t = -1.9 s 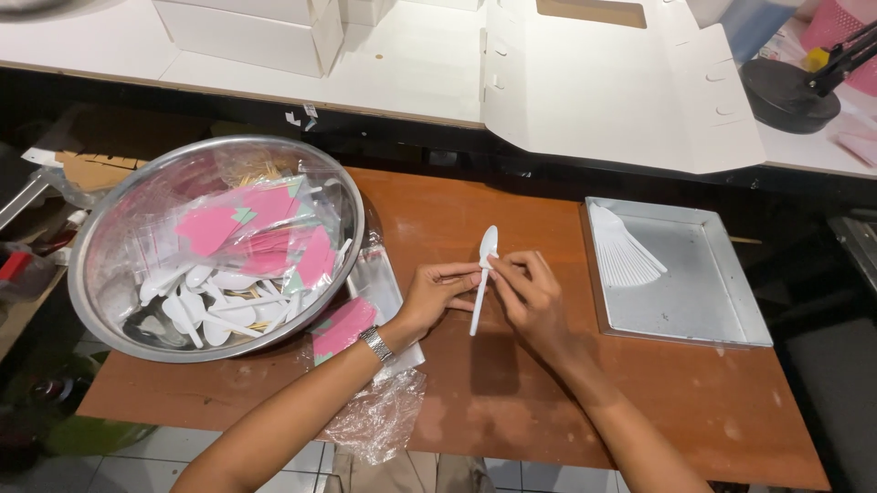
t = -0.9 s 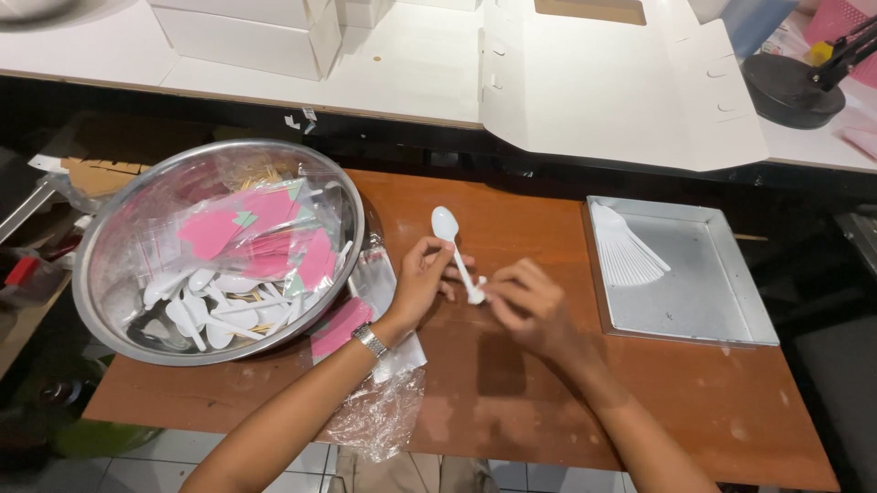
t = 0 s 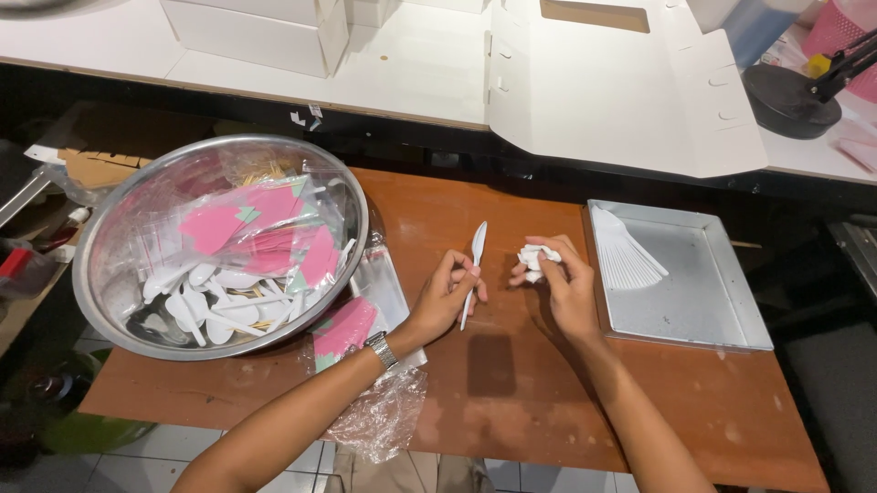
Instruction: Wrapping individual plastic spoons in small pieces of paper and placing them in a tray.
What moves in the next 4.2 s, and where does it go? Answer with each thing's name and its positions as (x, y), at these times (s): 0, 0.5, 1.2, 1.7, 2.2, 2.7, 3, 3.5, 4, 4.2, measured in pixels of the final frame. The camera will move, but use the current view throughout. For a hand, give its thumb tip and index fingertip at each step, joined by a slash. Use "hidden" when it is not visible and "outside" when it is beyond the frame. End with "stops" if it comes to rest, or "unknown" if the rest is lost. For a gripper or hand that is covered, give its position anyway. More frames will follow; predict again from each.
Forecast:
white plastic spoon: (474, 271) (475, 275) (481, 276) (481, 281) (482, 281) (481, 281) (483, 283) (481, 279) (484, 279) (485, 288)
crumpled white tissue: (536, 260) (535, 251) (490, 272) (487, 278) (506, 262) (507, 262) (507, 267) (525, 255) (488, 274) (490, 281)
left hand: (473, 268)/(472, 269) (477, 270)/(474, 271) (481, 280)/(475, 279) (480, 289)/(476, 289) (481, 292)/(478, 288) (478, 292)/(478, 289) (467, 289)/(477, 290) (466, 286)/(477, 286) (476, 284)/(479, 299) (481, 291)/(480, 307)
right hand: (540, 254)/(523, 240) (542, 253)/(538, 225) (499, 283)/(492, 274) (494, 283)/(487, 283) (507, 272)/(499, 269) (506, 272)/(499, 268) (500, 277)/(494, 274) (523, 259)/(519, 255) (497, 278)/(486, 270) (499, 281)/(488, 272)

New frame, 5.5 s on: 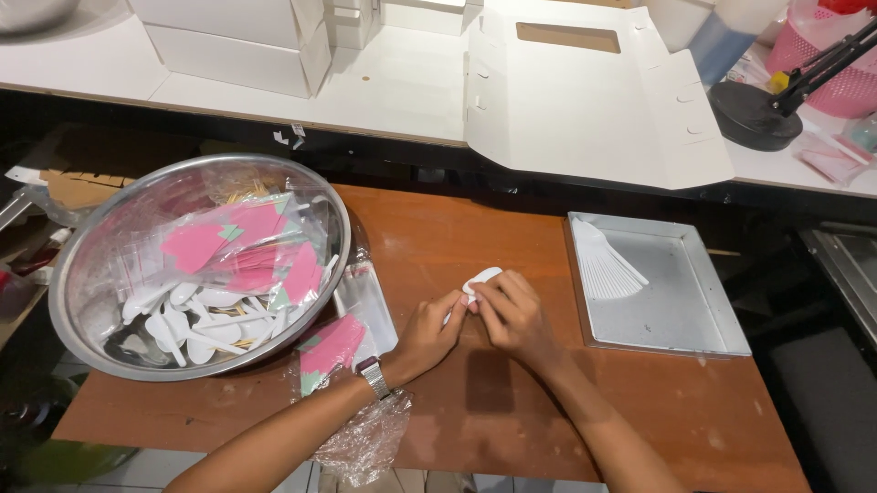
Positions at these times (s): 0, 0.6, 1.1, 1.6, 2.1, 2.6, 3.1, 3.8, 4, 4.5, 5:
white plastic spoon: (469, 293) (464, 287) (458, 273) (460, 284) (598, 245) (618, 241) (616, 249) (614, 248) (615, 247) (615, 247) hidden
crumpled white tissue: (470, 292) (466, 287) (494, 290) (502, 311) (638, 264) hidden hidden hidden hidden hidden (621, 242)
left hand: (466, 298)/(464, 320) (457, 286)/(463, 310) (454, 275)/(468, 279) (463, 290)/(463, 286) (469, 296)/(481, 282) (468, 300)/(481, 292) stops
right hand: (476, 294)/(469, 290) (478, 290)/(466, 286) (487, 281)/(482, 280) (466, 299)/(459, 293) (610, 259)/(609, 251) (635, 254)/(631, 248) (630, 258)/(619, 253) (628, 258)/(616, 251) (628, 259)/(614, 251) (625, 253)/(611, 245) (619, 249)/(609, 221)

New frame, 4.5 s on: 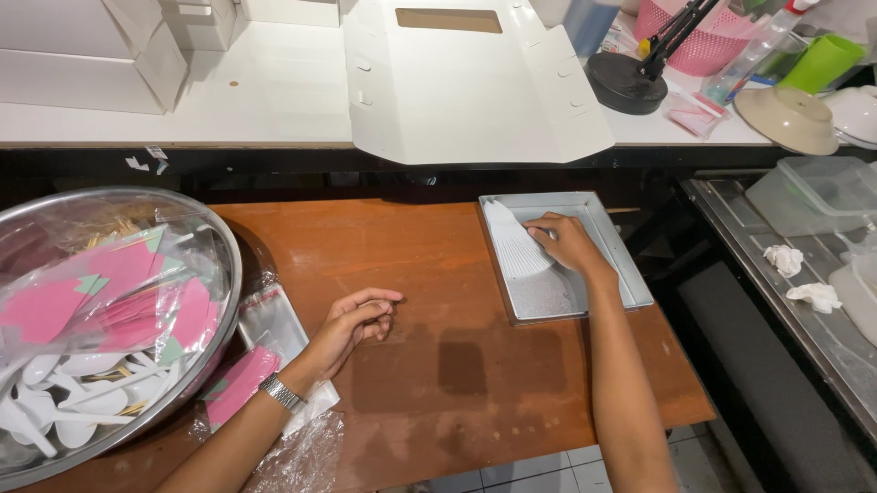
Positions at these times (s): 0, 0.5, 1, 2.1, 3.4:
crumpled white tissue: hidden (528, 222) (527, 222) hidden (586, 209)
right hand: (533, 232)/(520, 226) (527, 229)/(514, 203) (526, 227)/(510, 214) (523, 225)/(508, 214) (589, 207)/(570, 206)

